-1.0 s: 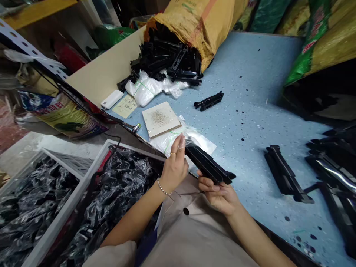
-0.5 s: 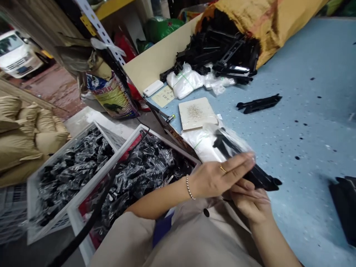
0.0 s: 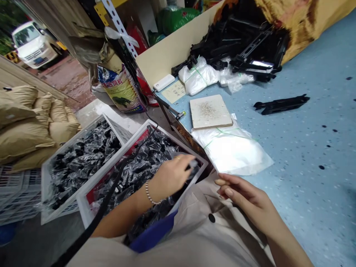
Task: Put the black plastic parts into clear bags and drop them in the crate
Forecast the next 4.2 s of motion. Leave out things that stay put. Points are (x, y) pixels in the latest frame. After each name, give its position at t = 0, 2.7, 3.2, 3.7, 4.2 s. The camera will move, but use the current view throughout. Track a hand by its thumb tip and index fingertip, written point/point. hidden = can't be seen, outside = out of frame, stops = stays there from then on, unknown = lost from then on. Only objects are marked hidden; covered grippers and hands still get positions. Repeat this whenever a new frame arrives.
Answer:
black plastic part: hidden (292, 161) (274, 153) (299, 165) (300, 173)
left hand: (190, 171)/(194, 159) (239, 152)/(235, 156) (245, 152)/(247, 151) (243, 171)/(242, 163) (245, 160)/(239, 162)
right hand: (227, 191)/(220, 177) (299, 185)/(281, 182) (274, 175)/(257, 169) (288, 182)/(274, 176) (289, 192)/(272, 185)

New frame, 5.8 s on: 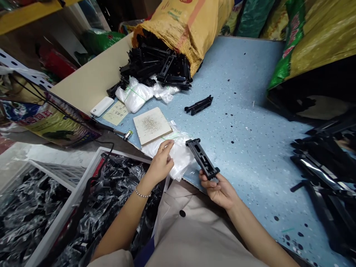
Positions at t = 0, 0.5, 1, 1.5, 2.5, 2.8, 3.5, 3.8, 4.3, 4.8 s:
black plastic part: (202, 159) (197, 171) (197, 158) (146, 162) hidden hidden hidden hidden hidden hidden
clear plastic bag: (181, 157) (184, 155) (198, 156) (145, 158) hidden hidden hidden hidden hidden hidden
black plastic part: (199, 105) (199, 105) (199, 105) (199, 105) (199, 105) (199, 105) (199, 107) (207, 139) (224, 151) (226, 166)
left hand: (171, 160)/(176, 142) (177, 160)/(182, 143) (198, 188)/(214, 171) (158, 195)/(162, 178) (102, 225)/(98, 229) unknown
right hand: (207, 175)/(200, 176) (206, 177)/(205, 184) (203, 166)/(203, 173) (167, 194)/(163, 173) (177, 184)/(177, 178) (192, 165)/(189, 159) (196, 114)/(193, 108) (213, 126)/(211, 128) (245, 150)/(235, 156) (266, 129)/(256, 133)

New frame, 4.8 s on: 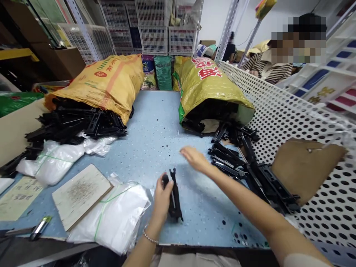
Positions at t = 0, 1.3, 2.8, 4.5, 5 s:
black plastic part: (174, 197) (200, 201) stops
black plastic part: hidden (163, 174) hidden (182, 211) (182, 211)
black plastic part: hidden hidden (175, 185) (166, 210) (166, 210)
black plastic part: hidden hidden hidden (176, 178) (156, 186)
left hand: (172, 182)/(166, 174) (167, 171)/(162, 162) (181, 189)/(167, 169) (180, 179)/(179, 168) (163, 174)/(160, 174)
right hand: (184, 153)/(183, 157) (177, 172)/(175, 181) (181, 163)/(180, 174) (187, 182)/(185, 189) (172, 195)/(173, 192)

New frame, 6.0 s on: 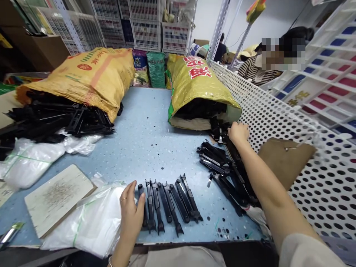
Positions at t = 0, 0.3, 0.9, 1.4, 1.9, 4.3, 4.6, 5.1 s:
black plastic part: hidden (184, 157) (150, 195) (139, 197) (137, 210) hidden (135, 260) (137, 201)
left hand: (143, 194)/(136, 182) (170, 178)/(165, 166) (151, 178)/(155, 176) (140, 189)/(146, 189) (133, 193)/(141, 197) unknown
right hand: (230, 129)/(234, 127) (198, 167)/(196, 157) (159, 185)/(163, 186) (150, 221)/(157, 225) (178, 193)/(173, 183) (138, 239)/(147, 241) (156, 240)/(144, 225) (139, 222)/(139, 219)

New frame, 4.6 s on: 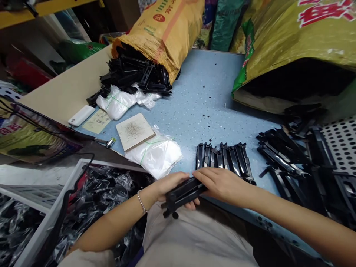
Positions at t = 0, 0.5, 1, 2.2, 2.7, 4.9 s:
black plastic part: (202, 157) (202, 157) (202, 157) (202, 157) (202, 157) (196, 162)
black plastic part: (185, 193) (192, 154) (179, 160) (186, 169) (153, 164) hidden
clear plastic bag: hidden (165, 159) (163, 160) (170, 152) (150, 160) hidden
left hand: (186, 172)/(193, 192) (159, 155)/(157, 153) (168, 158)/(162, 162) (164, 165)/(172, 147) (158, 186)/(163, 172) (92, 186)/(92, 186)
right hand: (203, 189)/(195, 174) (195, 170)/(189, 169) (181, 172)/(176, 173) (194, 168)/(179, 180) (170, 192)/(166, 174) (199, 162)/(196, 156)

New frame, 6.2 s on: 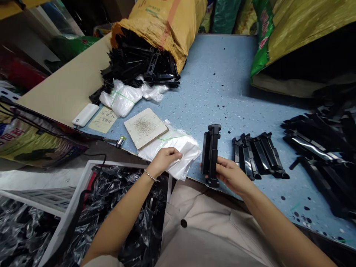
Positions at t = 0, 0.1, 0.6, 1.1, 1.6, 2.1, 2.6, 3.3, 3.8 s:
black plastic part: (243, 156) (243, 156) (243, 156) (243, 156) (243, 156) (243, 156) (243, 156) (243, 156) (227, 165)
black plastic part: (211, 154) (208, 154) (196, 150) (200, 173) (191, 157) (135, 174) hidden hidden hidden
clear plastic bag: (185, 158) (184, 158) (178, 159) (179, 158) (186, 152) (130, 171) hidden hidden hidden
left hand: (184, 156)/(179, 160) (184, 159)/(178, 159) (171, 155)/(171, 154) (165, 156)/(172, 147) (184, 183)/(196, 163) (151, 193)/(152, 180) (115, 194)/(109, 194) (145, 182)/(143, 186) (182, 159)/(178, 162)
right hand: (210, 165)/(203, 164) (207, 164)/(199, 164) (195, 160)/(188, 159) (195, 178)/(185, 185) (192, 168)/(194, 175) (180, 192)/(176, 179) (187, 185)/(185, 181) (246, 162)/(252, 166) (237, 168)/(241, 168)

